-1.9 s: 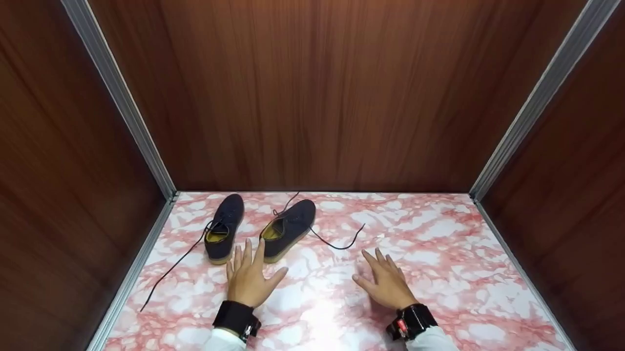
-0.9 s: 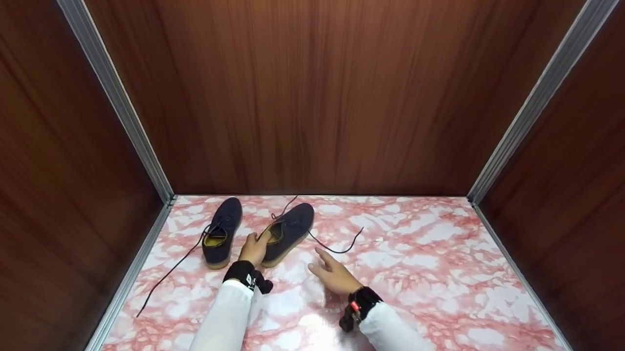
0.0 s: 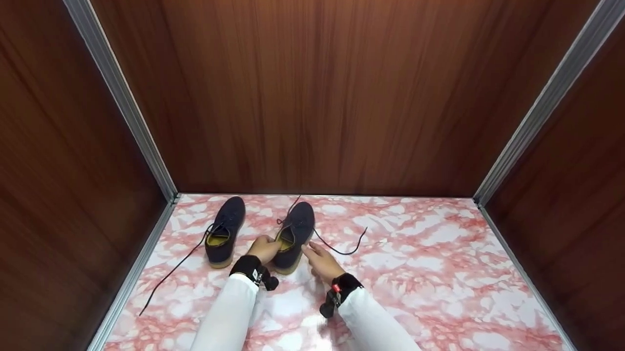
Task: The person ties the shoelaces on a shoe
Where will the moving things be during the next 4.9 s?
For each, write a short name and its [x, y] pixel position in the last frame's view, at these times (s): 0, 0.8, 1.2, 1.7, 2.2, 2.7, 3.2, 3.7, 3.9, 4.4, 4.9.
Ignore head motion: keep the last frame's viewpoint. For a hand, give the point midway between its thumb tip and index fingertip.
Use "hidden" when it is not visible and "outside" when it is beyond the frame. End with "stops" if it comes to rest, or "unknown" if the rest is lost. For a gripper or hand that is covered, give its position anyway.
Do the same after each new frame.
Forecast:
navy lace-up shoe with yellow lining: [294, 235] [312, 248] [323, 256] [334, 268] [337, 275] [336, 277] [336, 280] [335, 280] [335, 280] [335, 282] [333, 288]
left hand: [283, 243] [305, 255] [317, 261] [329, 279] [332, 287] [330, 293] [329, 288] [322, 265] [326, 262] [330, 268] [328, 275]
right hand: [312, 240] [327, 239] [338, 246] [348, 262] [351, 268] [350, 274] [352, 276] [363, 272] [369, 266] [352, 270] [352, 276]

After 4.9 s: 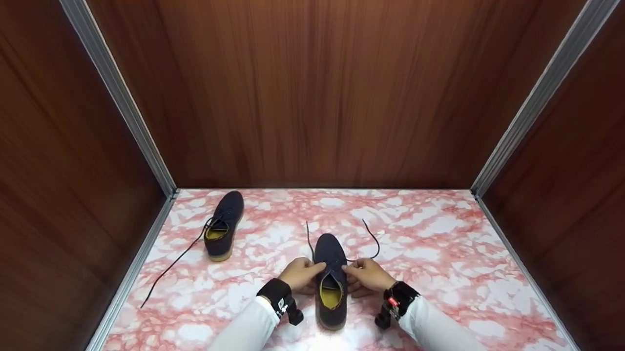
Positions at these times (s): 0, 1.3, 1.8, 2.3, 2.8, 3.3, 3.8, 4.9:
left hand: [326, 266] [321, 264] [322, 250] [340, 242] [330, 251] [331, 251] [336, 250] [344, 254]
right hand: [350, 267] [383, 258] [385, 253] [383, 249] [384, 243] [378, 230] [371, 217] [359, 200]

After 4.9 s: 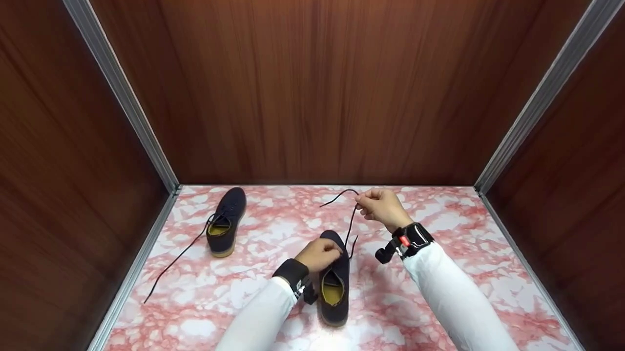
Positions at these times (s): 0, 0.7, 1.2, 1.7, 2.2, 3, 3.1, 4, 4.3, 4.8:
left hand: [346, 250] [349, 253] [345, 252] [341, 252] [341, 252] [341, 250] [342, 249] [339, 240] [340, 240] [332, 250]
right hand: [361, 197] [358, 197] [355, 198] [356, 203] [368, 231] [358, 260] [359, 261] [364, 261] [366, 257] [368, 256]

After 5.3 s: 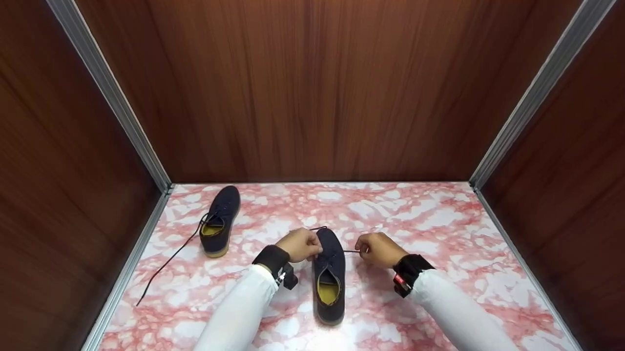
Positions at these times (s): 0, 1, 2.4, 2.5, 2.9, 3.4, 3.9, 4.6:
right hand: [366, 250] [357, 238] [337, 265] [337, 266] [336, 269] [337, 266] [341, 264] [341, 259]

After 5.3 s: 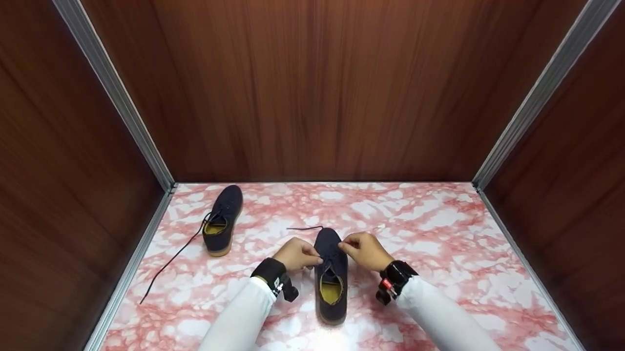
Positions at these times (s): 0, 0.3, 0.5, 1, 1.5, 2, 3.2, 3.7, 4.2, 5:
left hand: [325, 259] [326, 259] [326, 259] [326, 259] [326, 259] [328, 246] [322, 233] [326, 236] [327, 234] [321, 222]
right hand: [345, 245] [340, 246] [336, 246] [336, 249] [353, 225] [360, 215] [355, 223] stops

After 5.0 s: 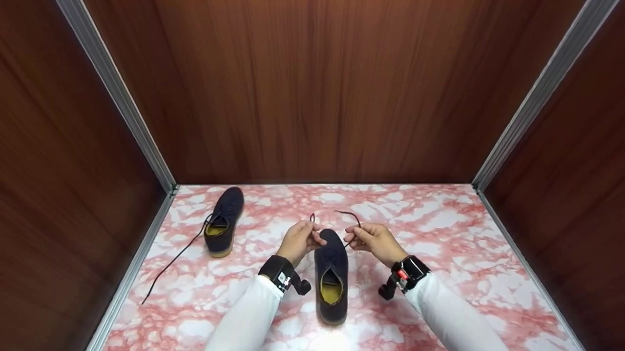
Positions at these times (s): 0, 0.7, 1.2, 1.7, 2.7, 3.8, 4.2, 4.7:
left hand: [321, 223] [321, 229] [316, 234] [309, 240] [306, 246] [309, 238] [312, 230] [326, 225]
right hand: [353, 227] [366, 225] [370, 227] [371, 232] [370, 238] [370, 252] [374, 249] [376, 250]

